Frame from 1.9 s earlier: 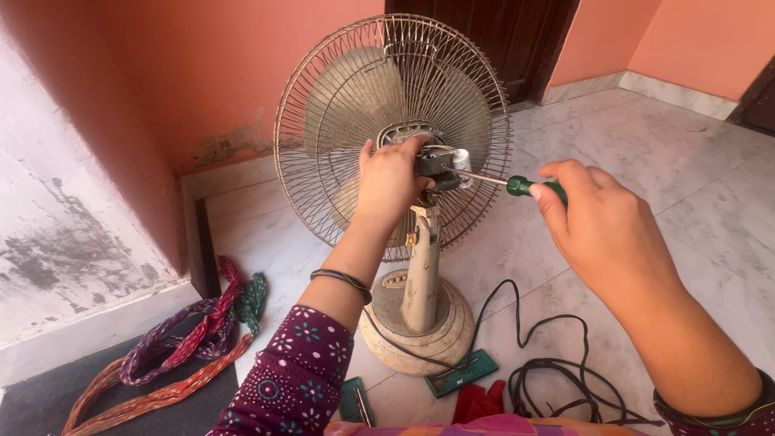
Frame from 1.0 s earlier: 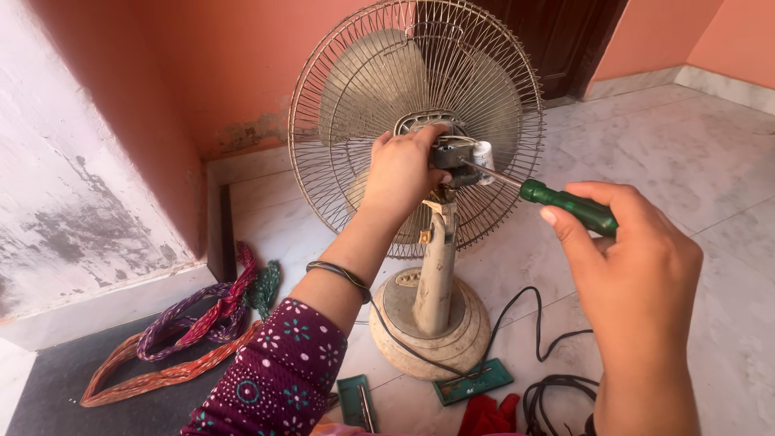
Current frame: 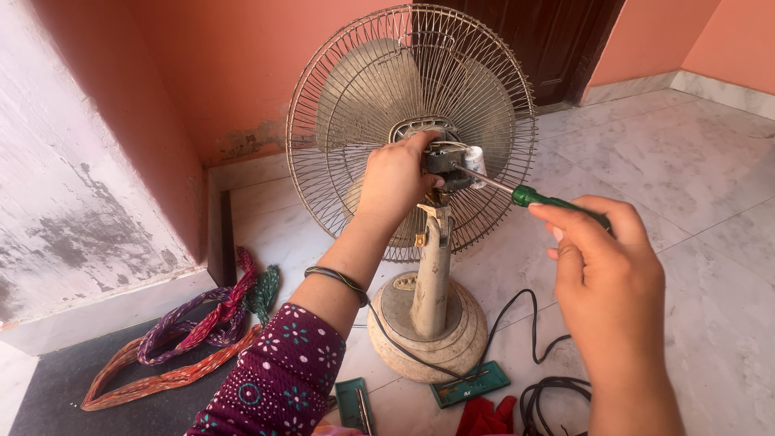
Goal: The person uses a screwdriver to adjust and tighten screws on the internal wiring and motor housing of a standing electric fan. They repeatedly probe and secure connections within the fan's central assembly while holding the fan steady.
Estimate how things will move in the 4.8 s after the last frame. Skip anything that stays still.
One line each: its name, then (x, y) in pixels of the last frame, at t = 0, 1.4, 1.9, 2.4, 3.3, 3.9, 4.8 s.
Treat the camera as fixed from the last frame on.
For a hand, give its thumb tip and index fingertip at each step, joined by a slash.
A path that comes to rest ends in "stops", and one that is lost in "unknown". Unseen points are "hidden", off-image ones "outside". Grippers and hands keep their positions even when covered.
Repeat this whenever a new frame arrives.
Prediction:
green-handled screwdriver: (528, 197) (526, 201) (525, 197) (463, 230) (520, 200) (518, 202) (521, 209)
right hand: (564, 227)/(540, 203) (561, 217)/(572, 211) (557, 221)/(554, 199) (496, 253)/(479, 243) (549, 228)/(567, 203) (550, 226)/(567, 204) (562, 221)/(563, 226)

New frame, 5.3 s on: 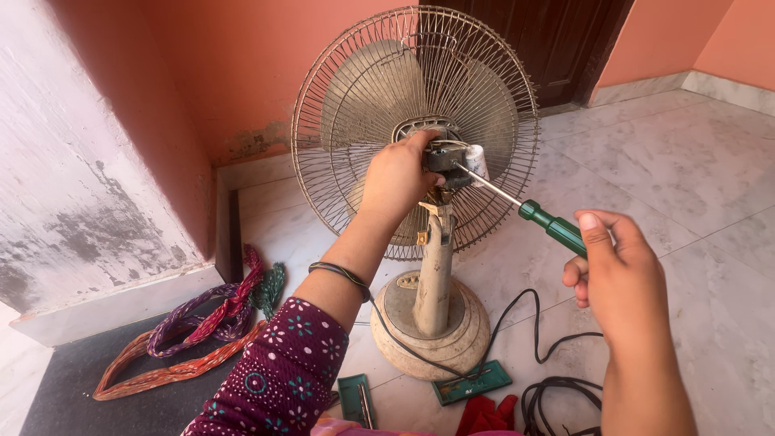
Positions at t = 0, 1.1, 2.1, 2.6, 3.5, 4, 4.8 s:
green-handled screwdriver: (530, 211) (480, 216) (517, 205) (519, 204) (506, 208) (537, 190) (527, 199)
right hand: (585, 217)/(575, 224) (504, 227)/(492, 264) (539, 223)/(552, 206) (541, 223)/(554, 203) (505, 232)/(531, 216) (559, 193)/(569, 220) (532, 211)/(541, 228)

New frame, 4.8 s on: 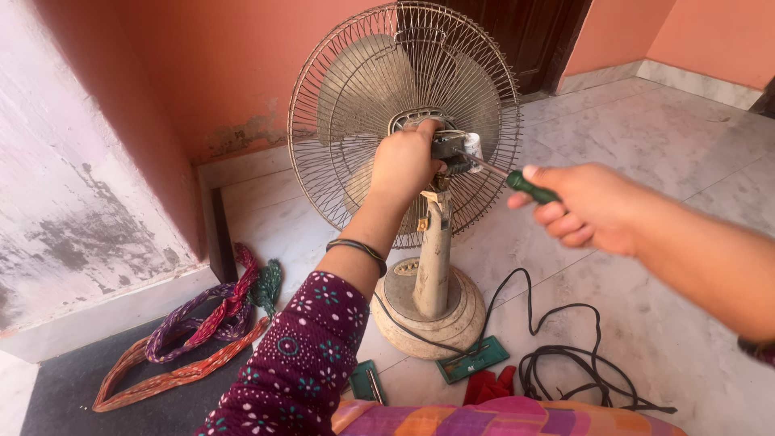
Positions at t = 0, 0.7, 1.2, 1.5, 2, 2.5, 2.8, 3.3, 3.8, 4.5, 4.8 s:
green-handled screwdriver: (516, 180) (524, 185) (523, 186) (517, 202) (504, 164) (519, 189) (518, 166) (504, 196) (501, 186) (489, 182) (464, 178)
right hand: (522, 192)/(529, 206) (516, 194)/(535, 181) (516, 204)/(534, 187) (497, 188)/(508, 199) (510, 185)/(527, 178) (507, 207)/(525, 186) (531, 186)/(548, 179) (490, 172)/(491, 197) (508, 195)/(519, 187) (505, 195)/(507, 188) (485, 198)/(485, 188)

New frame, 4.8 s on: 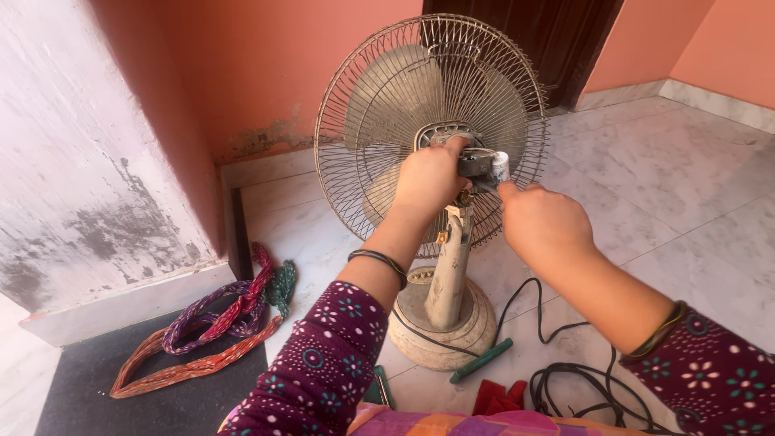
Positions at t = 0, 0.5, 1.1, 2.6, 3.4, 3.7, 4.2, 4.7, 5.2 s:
green-handled screwdriver: (493, 188) (529, 192) (501, 185) (504, 251) (500, 242) (499, 251) (498, 247) (508, 251) (526, 231)
beige electric fan with wire cage: (457, 199) (453, 182) (453, 182) (453, 182) (453, 182) (453, 182) (453, 168) stops
left hand: (467, 185)/(463, 143) (439, 172)/(431, 156) (426, 279)/(429, 273) (437, 299)/(440, 294) (446, 290)/(451, 279) (458, 218)/(455, 201) (476, 185)/(464, 177) (494, 172)/(464, 174) (473, 182)/(459, 178)
right hand: (514, 209)/(514, 199) (539, 203)/(536, 187) (510, 195)/(506, 185) (496, 259)/(504, 240) (494, 249)/(499, 229) (508, 244)/(494, 231) (507, 236)/(494, 221) (519, 235)/(497, 222) (520, 234)/(527, 214)

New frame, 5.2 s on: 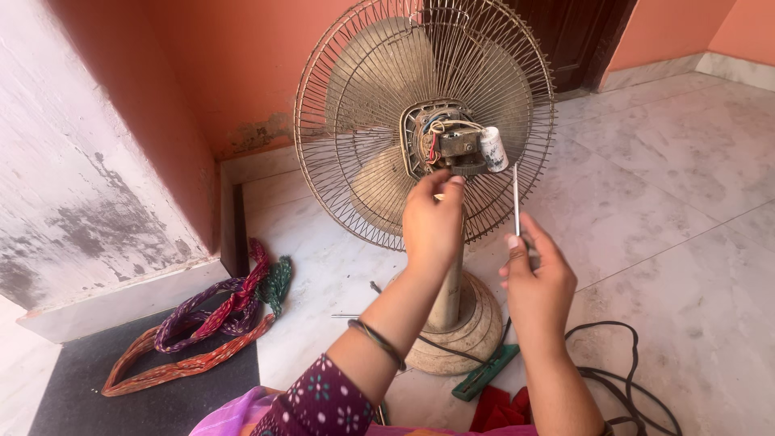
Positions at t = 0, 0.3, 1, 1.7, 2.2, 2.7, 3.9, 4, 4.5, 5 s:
green-handled screwdriver: (518, 235) (507, 233) (521, 228) (503, 235) (500, 246) (504, 247) (525, 268) (533, 258) (511, 250) (504, 245)
beige electric fan with wire cage: (444, 161) (443, 157) (446, 158) (447, 152) (441, 170) (434, 183) (425, 164) (423, 164) (418, 170) (424, 168)
left hand: (456, 178)/(443, 172) (448, 182)/(441, 171) (445, 184)/(436, 163) (453, 187)/(438, 175) (439, 136)/(427, 123) (425, 166)/(423, 148) (405, 191)/(408, 178) (403, 196)/(404, 184) (403, 223)/(406, 214) (403, 222)/(404, 211)
right hand: (510, 238)/(520, 214) (497, 231)/(507, 210) (511, 235)/(520, 212) (493, 240)/(501, 213) (489, 250)/(498, 222) (496, 253)/(504, 222) (517, 293)/(533, 258) (530, 295)/(540, 248) (508, 273)/(515, 236) (500, 264)/(509, 230)

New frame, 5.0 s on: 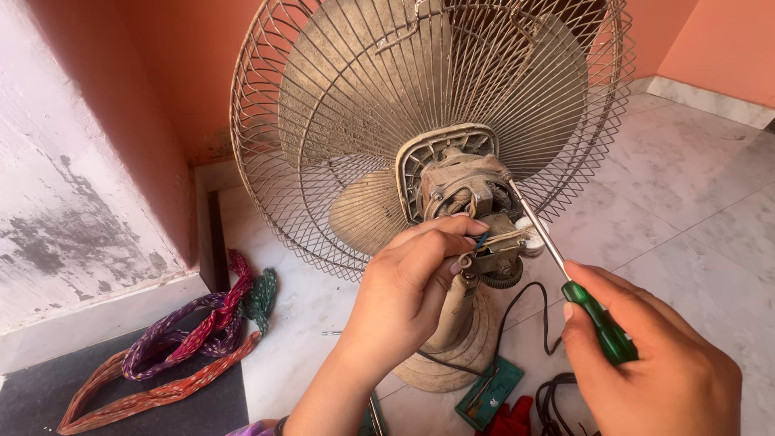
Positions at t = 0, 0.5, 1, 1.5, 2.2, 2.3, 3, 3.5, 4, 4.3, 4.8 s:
green-handled screwdriver: (573, 288) (592, 278) (616, 279) (622, 252) (620, 246) (619, 255) (591, 279) (590, 263) stops
beige electric fan with wire cage: (453, 188) (464, 194) (471, 198) (477, 201) (475, 193) (471, 192) (448, 191) stops
left hand: (456, 263)/(461, 251) (483, 273)/(489, 261) (499, 272)/(501, 261) (520, 261)/(534, 240) (551, 273)/(552, 233) (531, 277)/(537, 233) (537, 275)/(512, 241) (529, 265)/(505, 240) (516, 261)/(503, 238) stops
right hand: (569, 313)/(578, 270) (596, 304)/(596, 268) (609, 298)/(636, 270) (634, 250)/(622, 243) (620, 273)/(628, 231) (626, 281)/(630, 239) (596, 303)/(607, 258) (596, 283)/(604, 241) (599, 286)/(598, 250) stops

